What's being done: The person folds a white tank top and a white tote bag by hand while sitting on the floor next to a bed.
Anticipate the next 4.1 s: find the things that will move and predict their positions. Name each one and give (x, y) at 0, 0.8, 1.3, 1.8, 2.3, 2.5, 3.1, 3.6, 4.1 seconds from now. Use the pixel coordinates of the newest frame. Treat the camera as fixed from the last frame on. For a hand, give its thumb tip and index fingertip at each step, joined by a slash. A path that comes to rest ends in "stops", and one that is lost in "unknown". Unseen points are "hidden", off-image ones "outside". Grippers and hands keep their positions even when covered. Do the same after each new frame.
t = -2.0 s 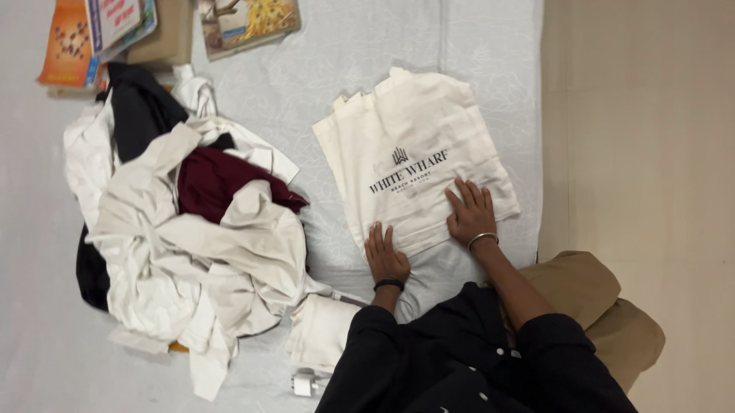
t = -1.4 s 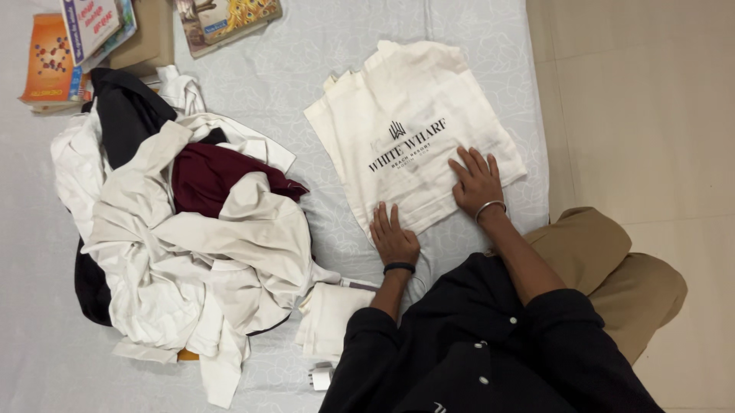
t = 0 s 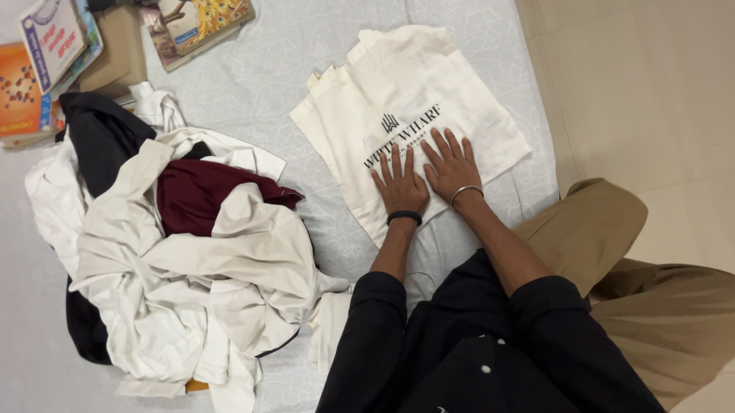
right hand: (427, 166)/(424, 141) (424, 173)/(424, 149) (425, 173)/(424, 150) (425, 176)/(424, 153) (419, 172)/(411, 151) (431, 159)/(426, 132) (463, 150)/(478, 121) (442, 163)/(446, 137) (459, 154)/(470, 127)

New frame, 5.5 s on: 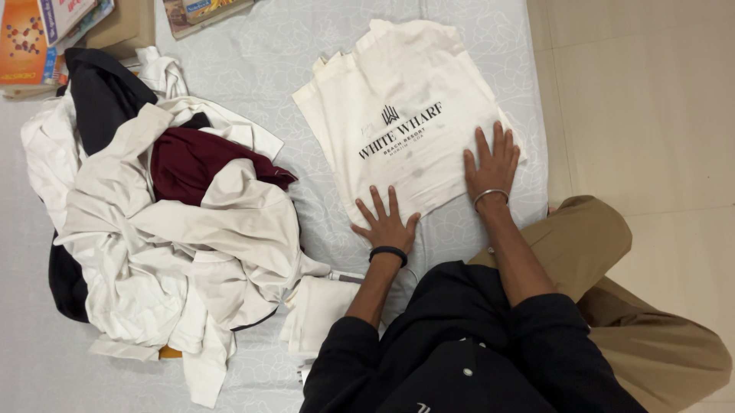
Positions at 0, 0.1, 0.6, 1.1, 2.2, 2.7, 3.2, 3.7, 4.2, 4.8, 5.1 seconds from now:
white printed tote bag: (403, 120) (403, 120) (406, 120) (408, 126) (403, 121) (413, 139) (414, 143) (414, 136) stops
left hand: (418, 215)/(390, 187) (414, 226)/(389, 190) (378, 220)/(377, 216) (349, 197)/(348, 193) (348, 203)/(340, 213) (364, 231)/(355, 242) (369, 188)/(355, 195) (421, 189)/(418, 159) (414, 191)/(411, 162) (373, 185)/(366, 159) (372, 182)/(361, 156)
right hand: (465, 155)/(478, 130) (474, 153)/(482, 132) (521, 149)/(534, 137) (516, 134)/(515, 118) (498, 116)/(500, 132) (522, 134)/(523, 148) (497, 134)/(514, 122) (421, 159)/(435, 127) (465, 134)/(493, 101) (477, 132)/(508, 104) (480, 133)/(509, 104)

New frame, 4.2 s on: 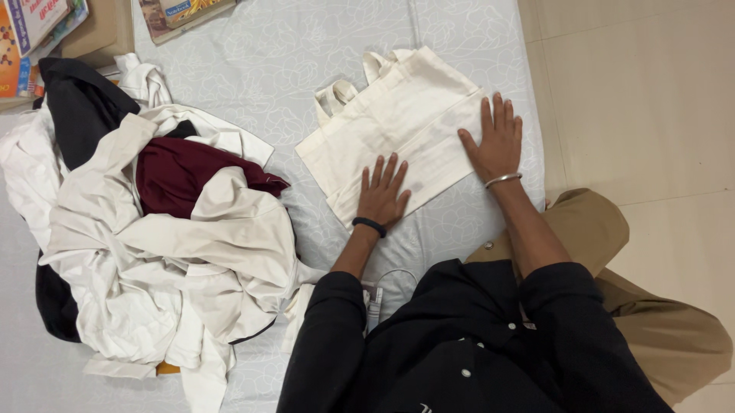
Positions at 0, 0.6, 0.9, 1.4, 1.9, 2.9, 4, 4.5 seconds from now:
left hand: (408, 191)/(404, 161) (367, 185)/(359, 159) (366, 182)/(354, 156) (364, 181)/(353, 154) (363, 180)/(352, 153) (361, 179)/(350, 153) (375, 229)/(371, 223) (363, 230)/(366, 223)
right hand: (458, 133)/(487, 99) (471, 130)/(501, 101) (473, 131)/(502, 102) (450, 145)/(473, 116) (448, 148)/(473, 118) (452, 146)/(483, 117) (497, 138)/(521, 123) (502, 134)/(520, 120)

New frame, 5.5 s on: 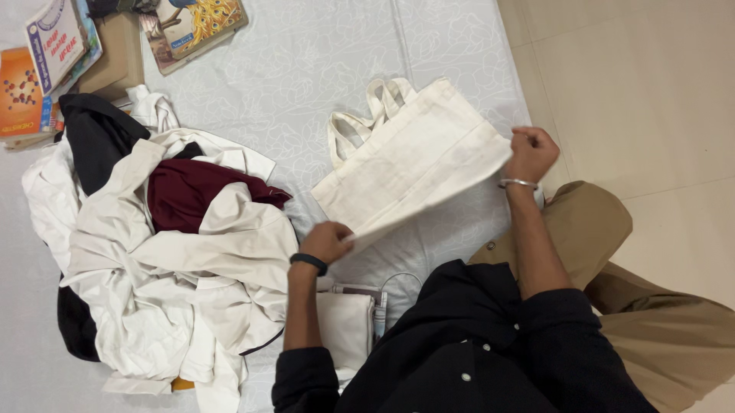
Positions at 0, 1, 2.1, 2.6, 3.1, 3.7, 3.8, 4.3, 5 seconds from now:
white printed tote bag: (411, 161) (395, 145) (413, 148) (404, 136) (405, 147) (418, 176) (425, 185) (439, 210) (437, 218)
left hand: (351, 245)/(349, 237) (339, 198)/(327, 224) (366, 200)/(363, 223) (356, 186)/(352, 212) (358, 206)/(357, 219) (377, 246)/(383, 255) (389, 260)/(396, 270) (404, 286)/(406, 290) (439, 252)/(412, 242)
right hand: (521, 137)/(518, 128) (479, 117)/(488, 112) (479, 124)/(497, 122) (474, 114)/(483, 118) (477, 127)/(487, 130) (492, 136)/(493, 130) (499, 141)/(502, 132) (515, 166)/(523, 151) (443, 217)/(442, 194)

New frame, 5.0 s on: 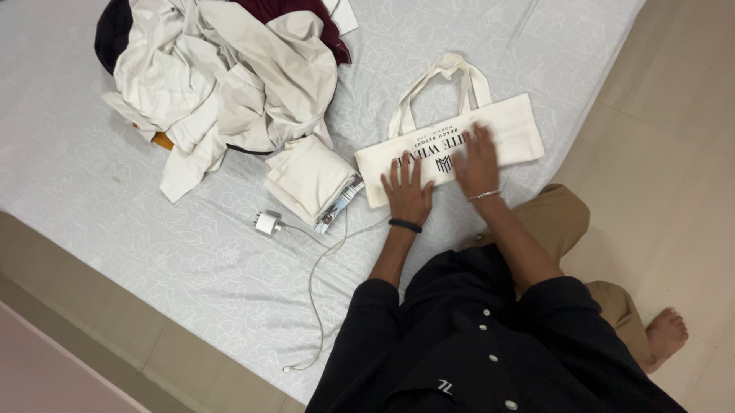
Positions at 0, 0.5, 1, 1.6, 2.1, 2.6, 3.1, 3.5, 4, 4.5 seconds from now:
white printed tote bag: (449, 149) (449, 149) (452, 147) (455, 72) stops
stack of folded clothes: (312, 181) (312, 181) (312, 181) (312, 181) (312, 181) (312, 181) (311, 181) (364, 172) (558, 47) (609, 3)
left hand: (431, 181)/(415, 159) (433, 167)/(426, 144) (425, 137)/(403, 131) (416, 61)/(404, 56) (424, 160)/(406, 137) (321, 190)/(289, 190) (300, 185)/(290, 191) (357, 184)/(337, 179) (539, 62)/(517, 43) (557, 35)/(526, 24)
right hand: (455, 154)/(468, 132) (453, 156)/(461, 130) (493, 120)/(512, 105) (509, 51)/(515, 40) (502, 100)/(533, 70) (409, 144)/(416, 125) (334, 171)/(349, 168) (389, 159)/(392, 156) (576, 70)/(575, 71) (604, 38)/(612, 43)

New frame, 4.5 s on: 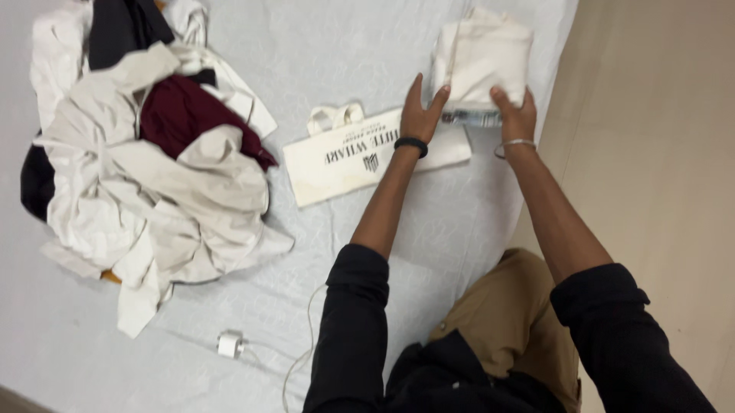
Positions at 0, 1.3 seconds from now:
stack of folded clothes: (482, 65) (405, 112)
white charger with cable: (230, 344) (265, 352)
left hand: (448, 91)/(418, 77) (279, 348)/(255, 341)
right hand: (494, 89)/(509, 83) (313, 363)/(276, 335)

